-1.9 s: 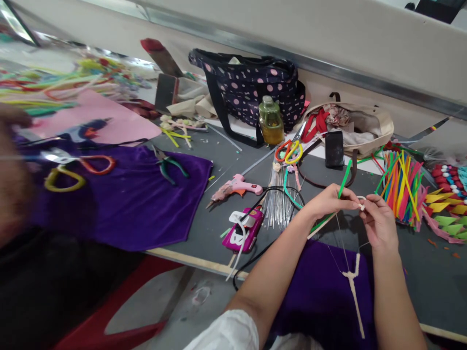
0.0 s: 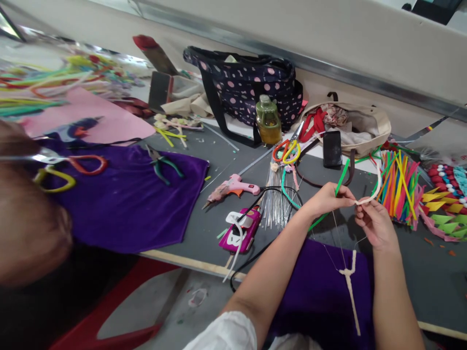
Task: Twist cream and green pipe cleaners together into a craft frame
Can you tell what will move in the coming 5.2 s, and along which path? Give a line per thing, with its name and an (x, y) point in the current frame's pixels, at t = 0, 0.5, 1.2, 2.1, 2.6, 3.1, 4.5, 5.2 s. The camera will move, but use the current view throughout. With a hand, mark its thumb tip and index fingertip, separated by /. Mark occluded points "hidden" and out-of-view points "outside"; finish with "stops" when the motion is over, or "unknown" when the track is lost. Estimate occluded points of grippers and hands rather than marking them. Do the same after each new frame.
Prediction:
wire craft frame with cream and green pipe cleaners: (343, 233) (339, 233) (350, 226) (354, 219) (356, 212) (358, 207) (352, 191) (356, 194)
left hand: (358, 205)/(356, 206) (356, 205)/(354, 206) (349, 198)/(349, 198) (353, 198)/(352, 188) (357, 219)/(355, 215) (351, 204)/(352, 208) (347, 190)/(350, 182) (346, 198)/(358, 187)
right hand: (362, 202)/(361, 203) (353, 205)/(354, 209) (367, 199)/(363, 200) (381, 195)/(375, 199) (392, 194)/(385, 197) (389, 196)/(384, 199) (376, 182)/(372, 184) (379, 182)/(373, 183)

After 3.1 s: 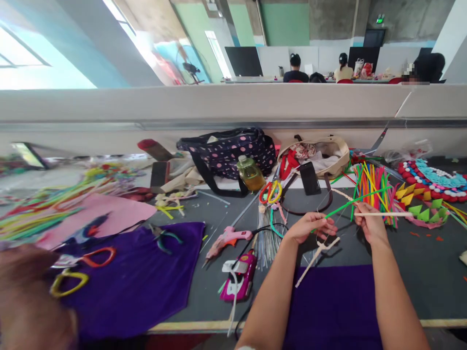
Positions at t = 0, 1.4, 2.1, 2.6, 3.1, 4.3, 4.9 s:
wire craft frame with cream and green pipe cleaners: (336, 222) (330, 209) (333, 211) (328, 216) (322, 218) (318, 218) (317, 219)
left hand: (327, 221)/(333, 224) (323, 210)/(326, 202) (323, 217)/(332, 204) (308, 225)/(308, 216) (306, 197)/(311, 194) (333, 196)/(334, 194) (328, 193)/(329, 193)
right hand: (357, 204)/(357, 207) (346, 195)/(346, 197) (349, 194)/(346, 196) (343, 199)/(342, 202) (339, 198)/(339, 204) (323, 205)/(322, 204) (337, 190)/(338, 191)

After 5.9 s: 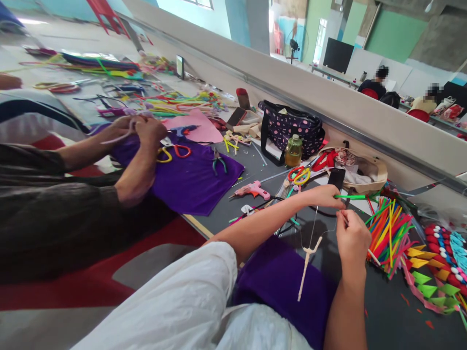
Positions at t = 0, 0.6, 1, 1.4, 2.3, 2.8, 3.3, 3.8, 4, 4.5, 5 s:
left hand: (345, 208)/(334, 208) (346, 213)/(337, 209) (346, 217)/(340, 212) (345, 213)/(344, 210) (342, 206)/(339, 207) (340, 211)/(341, 208) (337, 215)/(343, 210) (341, 211)/(342, 208) (342, 210)/(341, 211) (337, 207)/(340, 209) (341, 208)/(339, 208)
right hand: (339, 213)/(338, 215) (338, 220)/(336, 220) (330, 224)/(324, 223) (331, 214)/(332, 216) (354, 221)/(353, 224) (330, 219)/(326, 225) (334, 217)/(335, 215) (324, 214)/(324, 214) (332, 210)/(331, 210) (354, 218)/(353, 220) (334, 223)/(334, 227)

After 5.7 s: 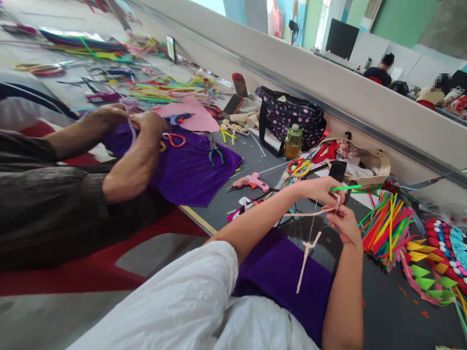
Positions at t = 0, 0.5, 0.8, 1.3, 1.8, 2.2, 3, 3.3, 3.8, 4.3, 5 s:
wire craft frame with cream and green pipe cleaners: (319, 218) (320, 218) (319, 218) (319, 218) (315, 217) (318, 214) (316, 213) (315, 214) (318, 217) (320, 227) (317, 240)
left hand: (337, 209)/(341, 205) (339, 203)/(339, 204) (337, 204)/(339, 207) (336, 200)/(338, 204) (340, 208)/(339, 203) (337, 198)/(337, 194) (334, 195)/(337, 194) (332, 193)/(333, 193) (330, 198)/(329, 198) (313, 197)/(316, 196) (337, 224)/(339, 222)
right hand: (327, 214)/(326, 209) (323, 210)/(324, 209) (336, 204)/(335, 206) (357, 217)/(355, 223) (333, 223)/(334, 228) (347, 219)/(347, 227) (337, 217)/(335, 216) (331, 208)/(329, 204) (331, 207)/(332, 208) (347, 210)/(345, 211) (338, 226)/(338, 225)

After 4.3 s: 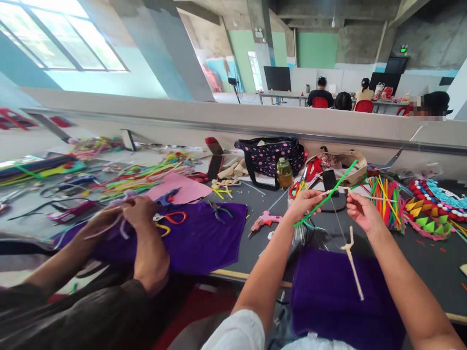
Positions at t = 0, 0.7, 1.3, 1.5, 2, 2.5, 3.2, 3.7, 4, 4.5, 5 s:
wire craft frame with cream and green pipe cleaners: (339, 216) (341, 231) (351, 207) (359, 200) (351, 192) (340, 195) (341, 196) (347, 200) (352, 219) (328, 224) (324, 225)
left hand: (324, 197)/(325, 198) (349, 211)/(349, 210) (362, 207)/(365, 194) (357, 198)/(362, 188) (336, 199)/(342, 195) (325, 196)/(327, 190) (328, 197)/(327, 190) (343, 212)/(343, 196) (346, 210)/(349, 206) (337, 203)/(338, 204) (333, 201)/(334, 205)
right hand: (351, 194)/(350, 196) (350, 212)/(350, 213) (365, 195)/(358, 198) (368, 190)/(368, 190) (365, 200)/(365, 202) (348, 202)/(348, 202) (352, 200)/(350, 200) (359, 199)/(360, 200) (355, 203)/(356, 207) (345, 209)/(343, 210) (346, 205)/(344, 204)

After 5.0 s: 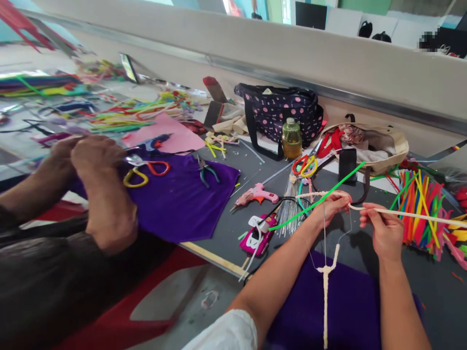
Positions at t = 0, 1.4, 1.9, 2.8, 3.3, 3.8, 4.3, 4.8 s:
wire craft frame with cream and green pipe cleaners: (330, 228) (326, 221) (325, 219) (323, 220) (323, 219) (323, 219) (327, 227) (331, 231)
left hand: (352, 199)/(350, 203) (344, 189)/(344, 192) (338, 187)/(340, 189) (342, 191)/(342, 197) (340, 189)/(342, 192) (338, 188)/(337, 188) (350, 201)/(349, 205) (361, 212)/(360, 216)
right hand: (369, 209)/(366, 206) (355, 224)/(362, 218) (341, 215)/(362, 198) (369, 206)/(370, 203) (364, 209)/(371, 207) (351, 211)/(349, 209) (356, 205)/(356, 208) (373, 201)/(373, 204)

